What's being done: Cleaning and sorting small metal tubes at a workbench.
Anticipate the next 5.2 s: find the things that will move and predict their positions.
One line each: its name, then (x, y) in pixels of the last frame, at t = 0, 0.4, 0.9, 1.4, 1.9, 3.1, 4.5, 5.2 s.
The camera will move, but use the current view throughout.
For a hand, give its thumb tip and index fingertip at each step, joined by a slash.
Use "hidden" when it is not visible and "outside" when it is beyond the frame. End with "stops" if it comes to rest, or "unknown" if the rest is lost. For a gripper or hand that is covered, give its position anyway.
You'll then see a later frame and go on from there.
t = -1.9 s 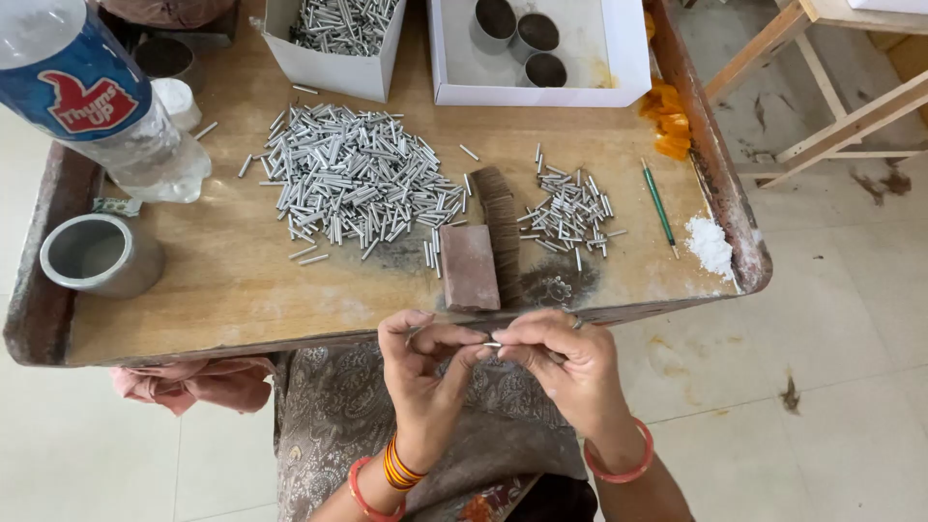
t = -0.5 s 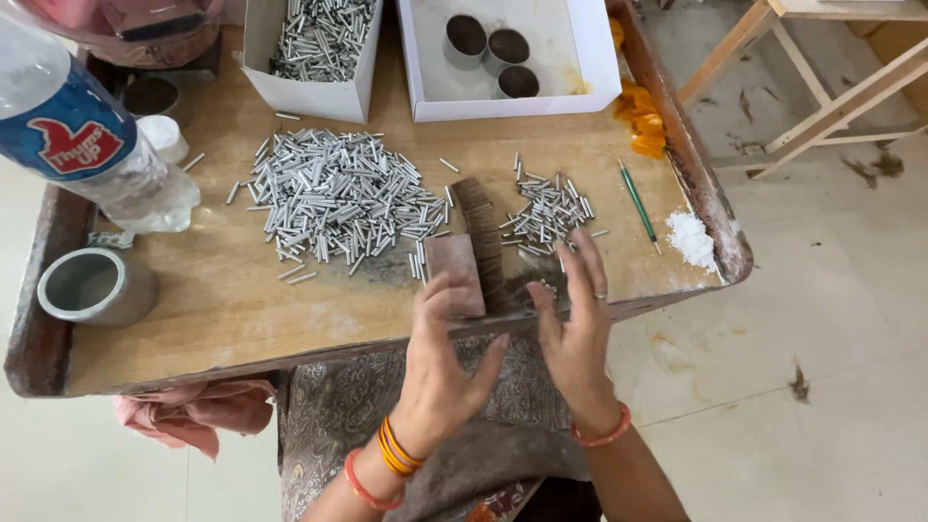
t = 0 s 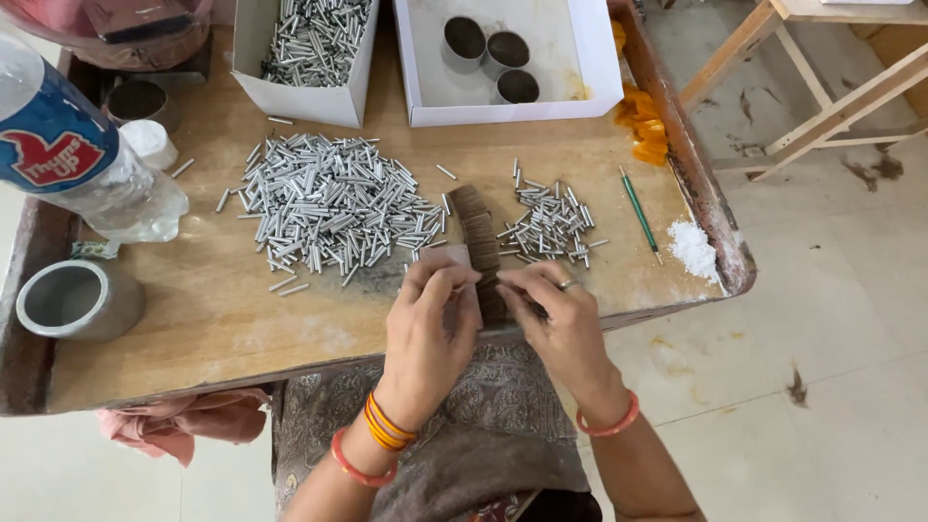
small tuft of brown bristles: hidden hidden (523, 300) (512, 332) hidden (517, 309) hidden hidden
left hand: (465, 298)/(462, 267) (484, 289)/(483, 265) (487, 299)/(480, 259) (470, 364)/(465, 336) (478, 354)/(456, 310) (374, 273)/(367, 270) (462, 363)/(415, 334) (470, 352)/(431, 329)
right hand: (506, 291)/(505, 273) (496, 288)/(493, 267) (533, 314)/(534, 301) (519, 346)/(528, 341) (483, 383)/(492, 356) (531, 297)/(529, 295) (487, 370)/(485, 354) (499, 355)/(493, 346)

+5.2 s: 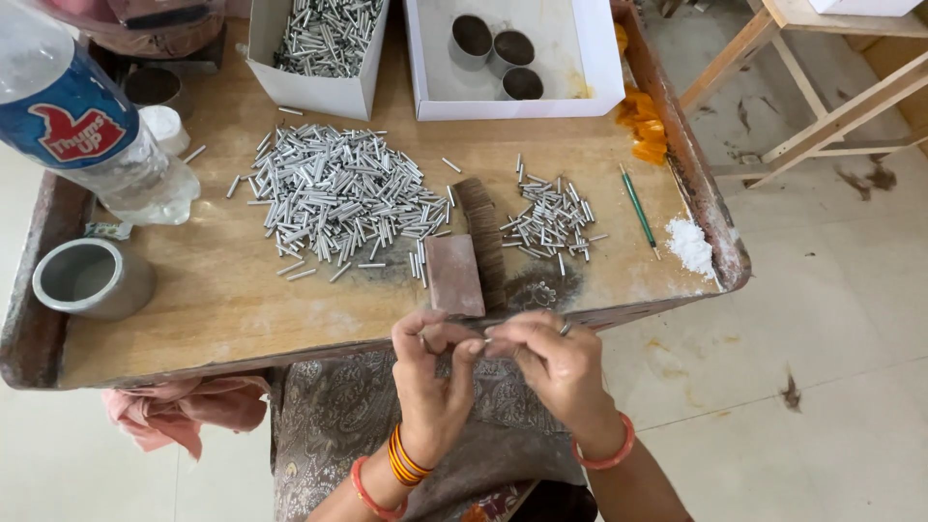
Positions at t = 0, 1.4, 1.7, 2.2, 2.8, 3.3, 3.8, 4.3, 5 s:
small silver metal tube: (371, 265) (371, 265) (371, 265) (371, 265) (371, 265) (455, 303) (496, 344) (483, 344) (484, 352)
small tuft of brown bristles: hidden (520, 281) (527, 293) (530, 343) hidden hidden (507, 341) hidden hidden
left hand: (474, 338)/(438, 314) (494, 292)/(488, 281) (498, 320)/(491, 254) (517, 357)/(492, 300) (465, 339)/(460, 323) (441, 312)/(439, 301) (487, 349)/(451, 306) (467, 339)/(426, 320) (470, 350)/(424, 316)
right hand: (502, 341)/(497, 331) (532, 287)/(537, 277) (535, 328)/(539, 302) (523, 368)/(531, 356) (526, 330)/(522, 330) (529, 329)/(525, 325) (512, 339)/(512, 335) (493, 355)/(496, 337) (500, 355)/(496, 345)

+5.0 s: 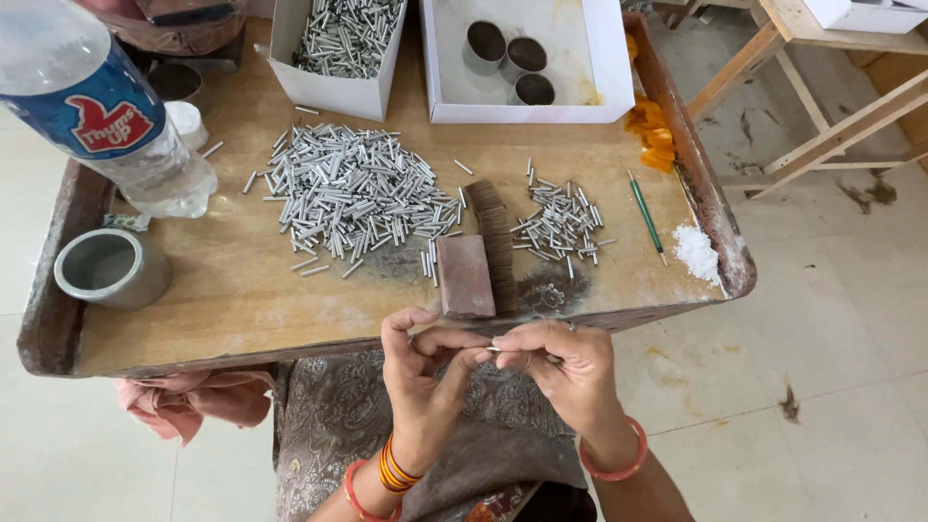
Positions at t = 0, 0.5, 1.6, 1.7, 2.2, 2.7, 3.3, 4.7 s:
small tuft of brown bristles: hidden hidden (517, 291) (540, 290) (538, 314) (533, 310) (527, 305) hidden
left hand: (478, 348)/(433, 314) (502, 322)/(490, 263) (506, 298)/(498, 293) (502, 298)/(499, 288) (489, 350)/(489, 330) (505, 349)/(483, 312) (359, 270)/(351, 271) (480, 344)/(440, 327)
right hand: (507, 353)/(504, 343) (571, 282)/(561, 238) (530, 292)/(535, 284) (546, 298)/(552, 285) (547, 326)/(553, 319) (508, 376)/(523, 347) (540, 296)/(540, 293) (506, 358)/(504, 331)

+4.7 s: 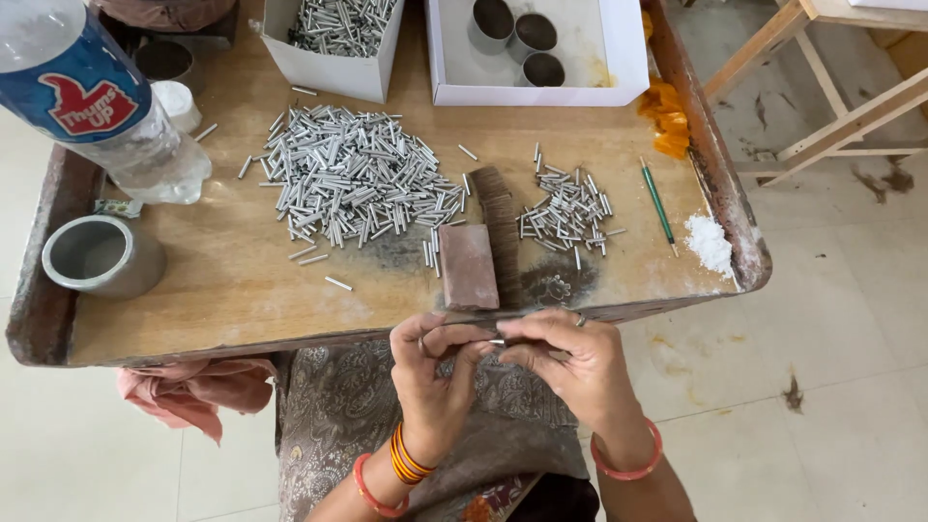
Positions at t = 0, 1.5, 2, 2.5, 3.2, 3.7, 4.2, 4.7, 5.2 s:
small silver metal tube: hidden (386, 260) (386, 260) (386, 260) (453, 303) (502, 334) (491, 336) (483, 341) (510, 317)
small tuft of brown bristles: hidden hidden (568, 299) (539, 306) (496, 317) (514, 333) hidden hidden hidden
left hand: (481, 340)/(440, 322) (573, 367)/(538, 274) (522, 351)/(522, 336) (515, 337)/(485, 288) (419, 282)/(420, 280) (493, 342)/(455, 300) (474, 333)/(432, 311) (479, 344)/(428, 310) (488, 325)/(459, 304)
right hand: (509, 355)/(507, 328) (643, 298)/(618, 241) (580, 313)/(580, 302) (522, 363)/(542, 329) (511, 320)/(507, 314) (520, 332)/(518, 328) (500, 354)/(501, 305) (492, 357)/(495, 342) (526, 317)/(527, 304)

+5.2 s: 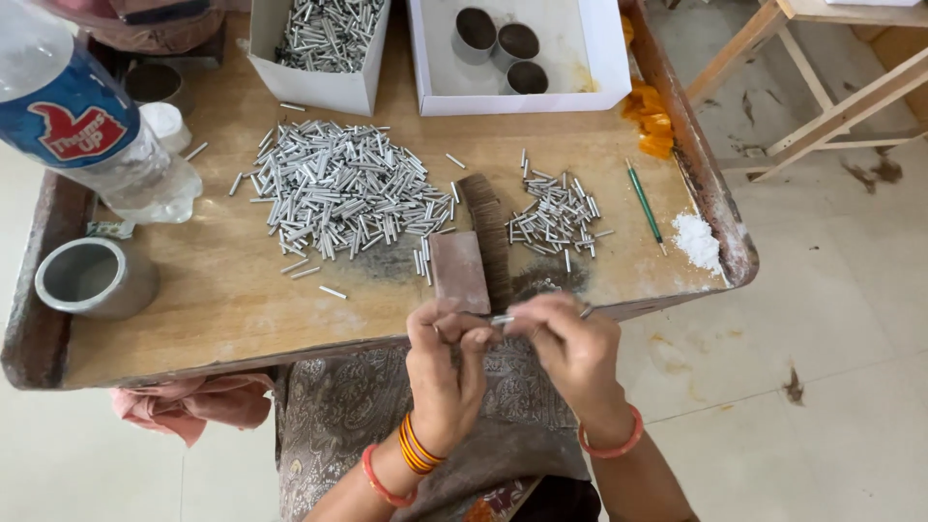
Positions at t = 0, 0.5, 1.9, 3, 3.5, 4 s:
small tuft of brown bristles: hidden hidden (528, 308) (546, 294) stops
left hand: (480, 328)/(451, 308) (490, 314)/(480, 261) (484, 347)/(477, 329) (391, 511)/(353, 482) unknown
right hand: (518, 319)/(518, 306) (521, 291)/(515, 261) (537, 321)/(541, 312) (563, 283)/(562, 282) (556, 282)/(556, 281) (555, 281)/(554, 281)

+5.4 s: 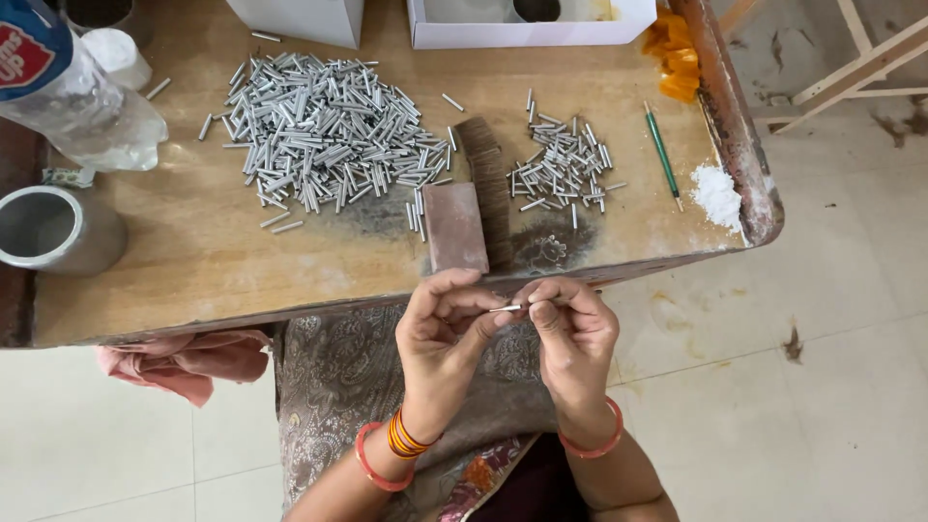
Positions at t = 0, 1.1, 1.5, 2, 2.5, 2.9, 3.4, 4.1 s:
small silver metal tube: (506, 309) (486, 312) (484, 322) (475, 326) hidden hidden hidden hidden
left hand: (500, 316)/(479, 278) (470, 316)/(417, 282) (473, 322)/(420, 284) (475, 324)/(424, 291) (473, 320)/(437, 289) (481, 290)/(469, 225) (486, 281)/(476, 226) (506, 262)/(501, 246)
right hand: (538, 302)/(538, 294) (494, 323)/(496, 310) (496, 333)/(496, 309) (493, 336)/(492, 320) (490, 331)/(492, 307) (499, 286)/(502, 236) (528, 265)/(528, 234) (517, 258)/(522, 248)

